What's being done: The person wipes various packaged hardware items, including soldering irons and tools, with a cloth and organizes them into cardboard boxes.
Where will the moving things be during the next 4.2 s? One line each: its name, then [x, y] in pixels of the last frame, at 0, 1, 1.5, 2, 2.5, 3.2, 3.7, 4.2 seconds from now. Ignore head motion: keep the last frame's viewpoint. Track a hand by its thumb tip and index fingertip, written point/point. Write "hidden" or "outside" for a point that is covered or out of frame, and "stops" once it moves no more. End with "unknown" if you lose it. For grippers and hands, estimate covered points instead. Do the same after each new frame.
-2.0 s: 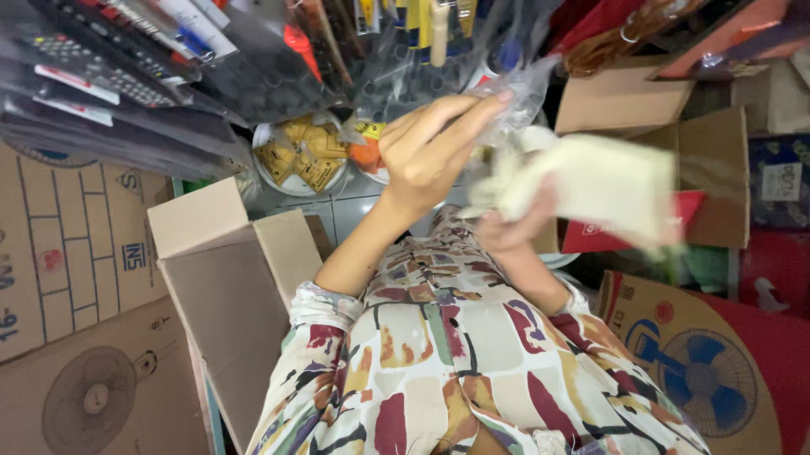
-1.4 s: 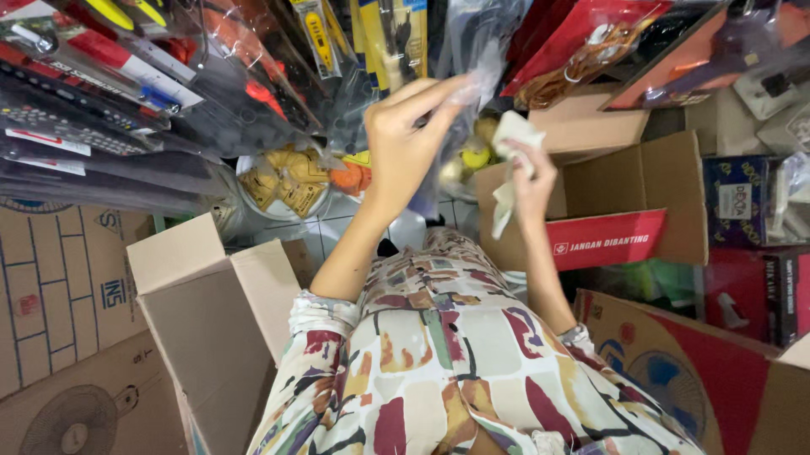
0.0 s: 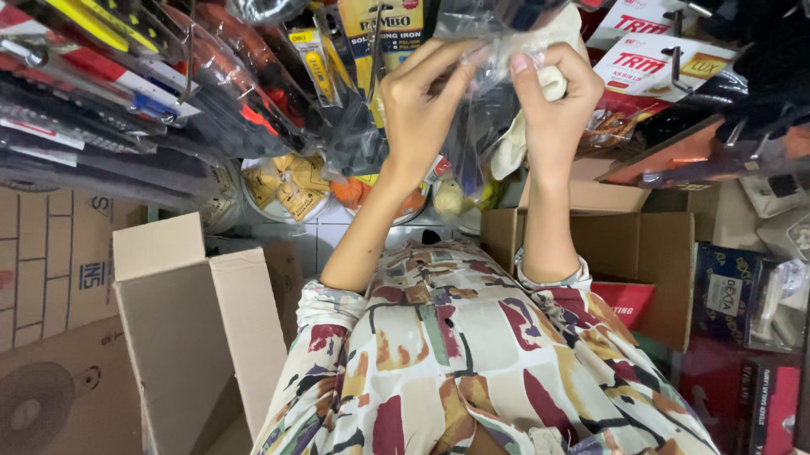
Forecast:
pale yellow cloth: [538, 91] [543, 98] [549, 97] [544, 97] [545, 97] [538, 93] [525, 78] [521, 100]
blue-handled tool in clear plastic bag: [478, 114] [479, 125] [478, 131] [479, 125] [480, 124] [484, 119] [478, 110] [471, 111]
left hand: [472, 63]/[476, 41] [480, 82]/[480, 57] [483, 78]/[481, 58] [478, 73]/[476, 55] [474, 79]/[466, 59] [482, 66]/[472, 56] [476, 47]/[463, 33] [473, 65]/[452, 48]
right hand: [518, 59]/[531, 79] [504, 92]/[522, 79] [517, 81]/[540, 81] [512, 75]/[532, 73] [514, 80]/[539, 82] [509, 68]/[533, 70] [502, 48]/[526, 46] [492, 75]/[511, 72]

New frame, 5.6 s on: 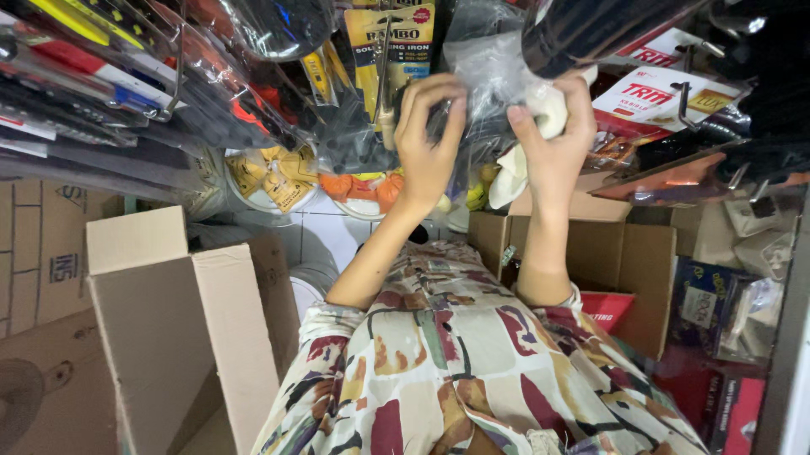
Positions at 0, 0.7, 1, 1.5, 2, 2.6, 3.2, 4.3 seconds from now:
pale yellow cloth: [534, 126] [434, 317] [337, 385] [266, 409] [254, 385] [305, 376] [290, 393] [238, 361]
blue-handled tool in clear plastic bag: [487, 107] [461, 180] stops
left hand: [462, 101]/[456, 93] [332, 343]/[334, 338] [257, 436]/[256, 429] [280, 425]/[234, 416] [268, 408]/[268, 394] [271, 329]/[277, 332] [270, 337]/[278, 334] outside
right hand: [512, 105]/[540, 83] [426, 331]/[451, 310] [331, 399]/[344, 381] [267, 431]/[265, 423] [251, 401]/[244, 392] [306, 395]/[303, 389] [287, 410]/[286, 405] [240, 374]/[236, 365]

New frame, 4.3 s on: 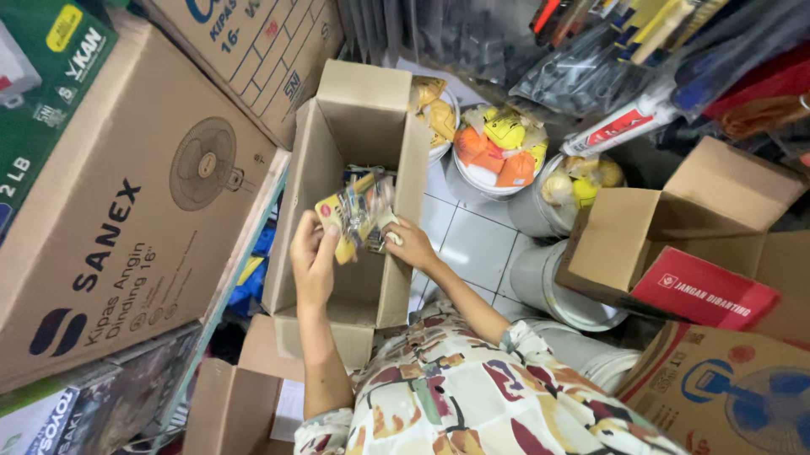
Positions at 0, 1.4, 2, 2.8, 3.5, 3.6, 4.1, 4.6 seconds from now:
pale yellow cloth: [391, 231] [579, 287] [621, 260] [581, 187] [619, 196] [646, 184] [610, 183] [602, 173]
yellow Rambo soldering iron pack: [357, 212] [553, 296] [550, 264] [545, 179] [594, 195] [617, 179] [576, 144] [554, 66]
left hand: [333, 225]/[334, 224] [554, 295]/[557, 297] [488, 240]/[490, 235] [552, 181]/[549, 183] [611, 154]/[605, 160] [593, 126]/[605, 134] [561, 128]/[547, 157] [520, 49]/[539, 47]
right hand: [389, 243]/[387, 235] [586, 279]/[575, 264] [640, 255]/[630, 248] [570, 209]/[581, 187] [623, 180]/[611, 169] [645, 172]/[639, 160] [606, 182]/[618, 167] [623, 157]/[615, 153]

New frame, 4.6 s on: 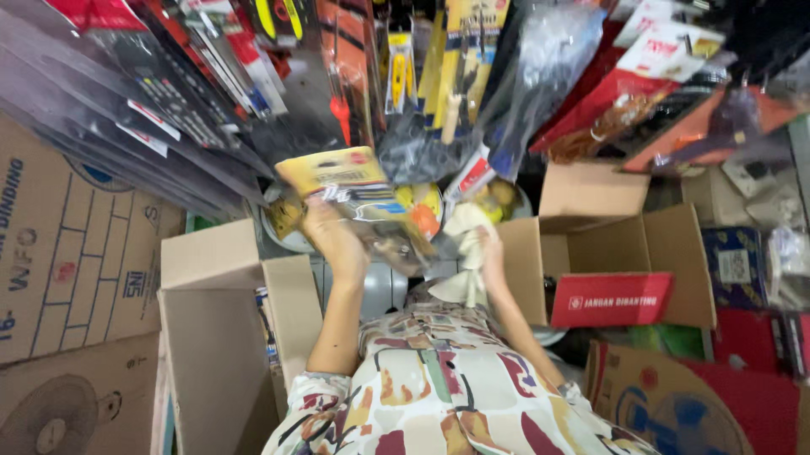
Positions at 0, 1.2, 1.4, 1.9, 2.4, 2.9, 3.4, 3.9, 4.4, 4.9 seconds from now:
pale yellow cloth: [466, 250] [481, 202] [582, 176] [544, 153] [512, 145] [437, 235] [483, 155] [447, 213] [468, 185] [495, 221]
yellow Rambo soldering iron pack: [358, 205] [422, 179] [457, 184] [471, 199] [457, 192] [375, 181] [444, 167] [400, 151] [440, 167] [419, 177]
left hand: [317, 205]/[337, 193] [399, 145]/[413, 147] [435, 148]/[439, 158] [463, 168]/[461, 170] [438, 157]/[439, 154] [352, 150]/[355, 139] [431, 135]/[435, 142] [376, 123]/[386, 152] [428, 146]/[432, 146] [394, 137]/[390, 168]
right hand: [475, 233]/[471, 225] [488, 202]/[480, 188] [546, 182]/[551, 159] [531, 156]/[544, 141] [507, 156]/[523, 131] [452, 242]/[433, 221] [477, 188]/[480, 159] [463, 225]/[445, 210] [468, 206]/[471, 192] [511, 205]/[494, 196]

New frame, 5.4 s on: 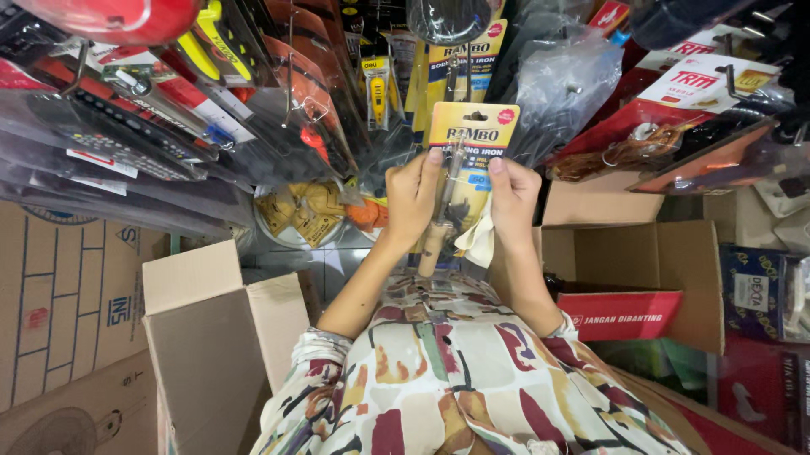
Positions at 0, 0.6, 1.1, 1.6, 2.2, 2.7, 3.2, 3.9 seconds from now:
pale yellow cloth: [478, 238] [471, 217] [462, 181] [457, 165] [435, 182] [433, 208] [409, 314] [383, 426]
yellow Rambo soldering iron pack: [461, 177] [457, 163] [461, 128] [460, 116] [444, 122] [453, 97] [453, 97] hidden
left hand: [436, 151]/[436, 172] [431, 125]/[430, 149] [435, 97]/[439, 105] [430, 88]/[434, 100] [402, 129]/[419, 142] [398, 196]/[393, 182] [399, 303]/[398, 287] [359, 437]/[360, 426]
right hand: [495, 161]/[478, 165] [486, 132]/[467, 137] [488, 106]/[472, 122] [485, 97]/[470, 109] [458, 142]/[459, 133] [435, 216]/[437, 194] [418, 293]/[405, 286] [371, 401]/[362, 400]

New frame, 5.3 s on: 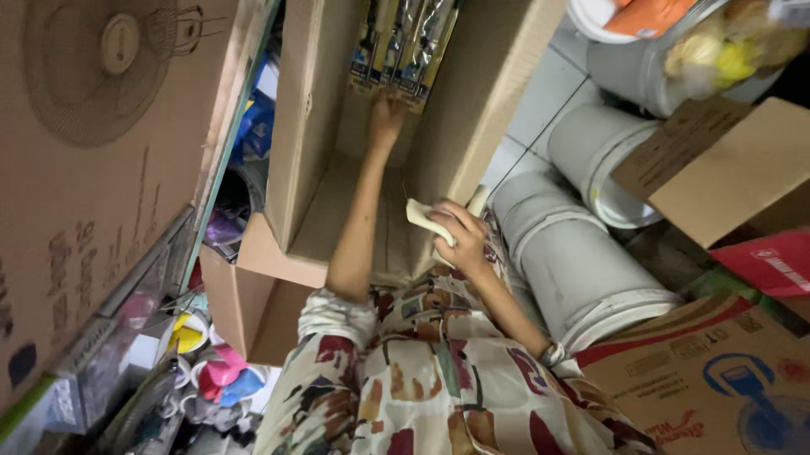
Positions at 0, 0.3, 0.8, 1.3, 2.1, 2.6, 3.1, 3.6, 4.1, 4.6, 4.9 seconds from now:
pale yellow cloth: [433, 220] [443, 238] [440, 254] [425, 247] [590, 198] [555, 427] [554, 273] outside [641, 269] outside [715, 264]
yellow Rambo soldering iron pack: hidden hidden [371, 85] [381, 73] [420, 283] [540, 410] [616, 409] [614, 421] [695, 400] [743, 331] [678, 263]
left hand: [403, 97]/[393, 88] [386, 101]/[375, 106] [370, 100]/[373, 106] [375, 95]/[372, 95] [432, 282]/[421, 284] [540, 416]/[519, 403] [536, 408]/[513, 393] [614, 416]/[594, 405] [634, 401]/[625, 398] [716, 293]/[753, 271] [735, 251]/[720, 236]
right hand: [438, 231]/[433, 216] [447, 252]/[448, 235] [446, 269]/[447, 254] [430, 258]/[431, 242] [617, 202]/[619, 172] [527, 398]/[573, 432] [556, 272]/[561, 259] outside [628, 278]/[636, 281] outside [724, 274]/[694, 245]

